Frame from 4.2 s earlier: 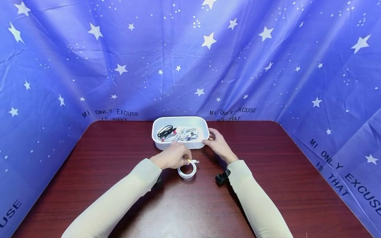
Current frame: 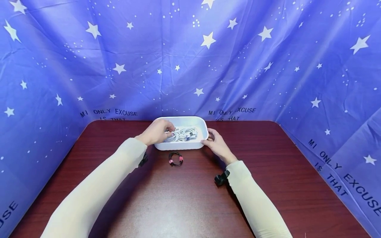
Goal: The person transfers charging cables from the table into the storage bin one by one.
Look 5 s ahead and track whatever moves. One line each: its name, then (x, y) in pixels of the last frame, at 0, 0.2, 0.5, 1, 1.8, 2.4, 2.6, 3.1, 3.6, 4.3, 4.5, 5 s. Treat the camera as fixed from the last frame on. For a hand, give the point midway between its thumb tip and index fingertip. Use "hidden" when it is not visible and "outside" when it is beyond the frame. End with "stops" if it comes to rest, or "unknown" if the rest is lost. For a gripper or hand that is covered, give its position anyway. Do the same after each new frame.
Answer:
left hand: (178, 133) (178, 136) (177, 139) (176, 144) (176, 153) (176, 157) (176, 158) (177, 158) (177, 161) (179, 158) (179, 158) (178, 152)

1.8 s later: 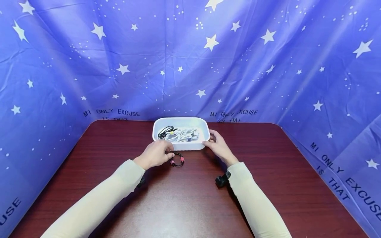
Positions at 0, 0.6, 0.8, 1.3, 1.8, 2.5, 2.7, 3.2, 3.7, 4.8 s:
coiled black cable with pink ties: (177, 160) (177, 160) (177, 160) (176, 162) (176, 164) (175, 164) (175, 164) (175, 157) (174, 139) (187, 134)
left hand: (178, 154) (177, 158) (177, 158) (178, 159) (179, 161) (180, 159) (181, 159) (180, 152) (179, 133) (193, 128)

